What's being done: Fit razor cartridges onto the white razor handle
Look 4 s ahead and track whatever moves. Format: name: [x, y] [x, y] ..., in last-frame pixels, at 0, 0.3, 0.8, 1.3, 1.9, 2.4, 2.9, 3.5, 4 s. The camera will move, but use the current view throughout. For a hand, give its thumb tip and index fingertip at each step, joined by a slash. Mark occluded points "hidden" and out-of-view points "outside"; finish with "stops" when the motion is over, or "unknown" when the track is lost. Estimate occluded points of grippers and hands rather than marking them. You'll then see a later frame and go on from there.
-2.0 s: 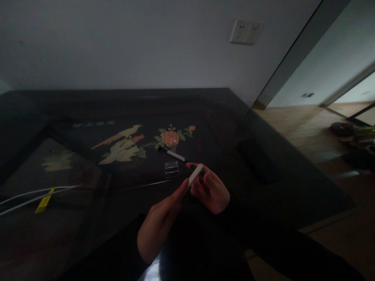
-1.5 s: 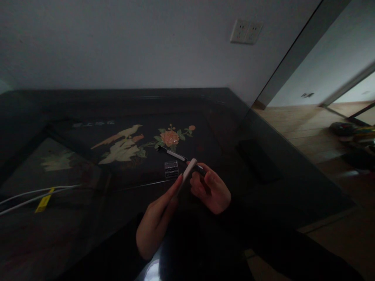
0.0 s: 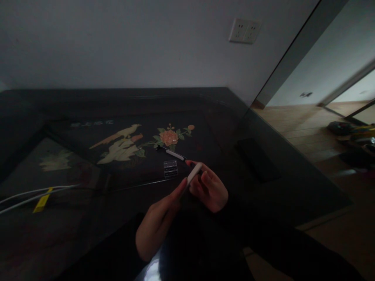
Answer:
white toothbrush: [189, 179] [191, 181] [182, 174] [190, 180] [182, 174] [187, 177] stops
left hand: [178, 203]/[187, 181] [179, 204]/[189, 183] [176, 196]/[179, 175] [180, 205]/[187, 182] [176, 197]/[179, 175] [179, 202]/[184, 179] stops

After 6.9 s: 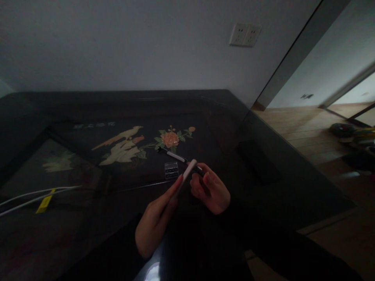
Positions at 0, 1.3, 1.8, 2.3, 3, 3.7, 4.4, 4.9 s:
white toothbrush: [184, 176] [183, 176] [191, 182] [183, 175] [191, 182] [187, 178] stops
left hand: [177, 199]/[181, 177] [178, 199]/[181, 177] [182, 208]/[188, 183] [177, 198]/[180, 176] [180, 205]/[188, 183] [178, 201]/[184, 178] stops

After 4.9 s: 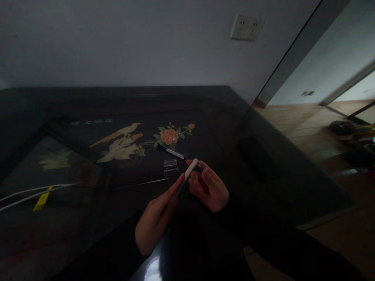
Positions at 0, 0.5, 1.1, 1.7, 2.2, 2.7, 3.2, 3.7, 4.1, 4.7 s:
white toothbrush: [186, 175] [190, 179] [185, 174] [187, 176] [182, 174] [191, 180] [182, 172] [191, 181] [187, 176] [187, 176]
left hand: [177, 198]/[183, 176] [180, 202]/[188, 180] [177, 197]/[182, 174] [178, 199]/[184, 177] [177, 195]/[180, 173] [179, 205]/[188, 181] [175, 194]/[178, 171] [180, 205]/[188, 181] [177, 198]/[184, 176] [178, 201]/[184, 177]

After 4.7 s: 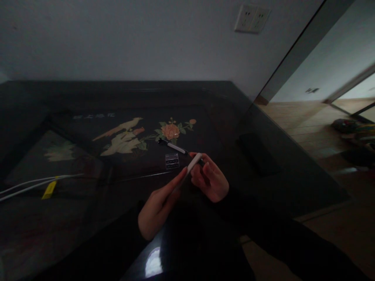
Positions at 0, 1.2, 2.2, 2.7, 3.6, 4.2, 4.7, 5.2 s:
white toothbrush: [188, 169] [140, 149] [136, 154] stops
dark razor cartridge: [200, 161] [200, 157] [179, 157] [176, 163] [176, 155] [172, 155] [173, 161] [173, 161]
left hand: [179, 192]/[186, 170] [139, 154]/[144, 149] [173, 163]/[178, 153] [176, 170]/[179, 167] [167, 159]/[168, 151] [163, 159]/[170, 153] [168, 161]/[173, 160] [168, 163]/[173, 159]
right hand: [205, 163]/[192, 155] [207, 159]/[193, 155] [179, 166]/[180, 154] [171, 171]/[175, 166] [182, 155]/[184, 159] [175, 155]/[176, 155] [175, 161]/[176, 162] [177, 160]/[176, 159]

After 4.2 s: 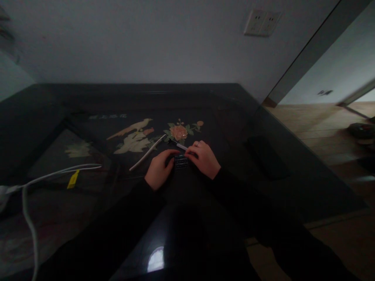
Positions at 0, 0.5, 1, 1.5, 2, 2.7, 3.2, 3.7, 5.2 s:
dark razor cartridge: [181, 155] [182, 161] [182, 161] [182, 161] [183, 167] [183, 167] [183, 167] [183, 167] [187, 170]
left hand: [173, 159]/[179, 153] [177, 161]/[182, 160] [177, 162]/[182, 159] [176, 161]/[182, 158] [182, 171]/[181, 167] [181, 169]/[181, 166] [181, 169]/[181, 167] [181, 169]/[181, 165] [187, 169]/[191, 173]
right hand: [184, 155]/[185, 156] [184, 161]/[185, 162] [186, 160]/[185, 159] [186, 161]/[186, 160] [187, 167]/[187, 164] [187, 169]/[184, 165] [187, 168]/[184, 166] [186, 168]/[185, 165] [188, 169]/[190, 169]

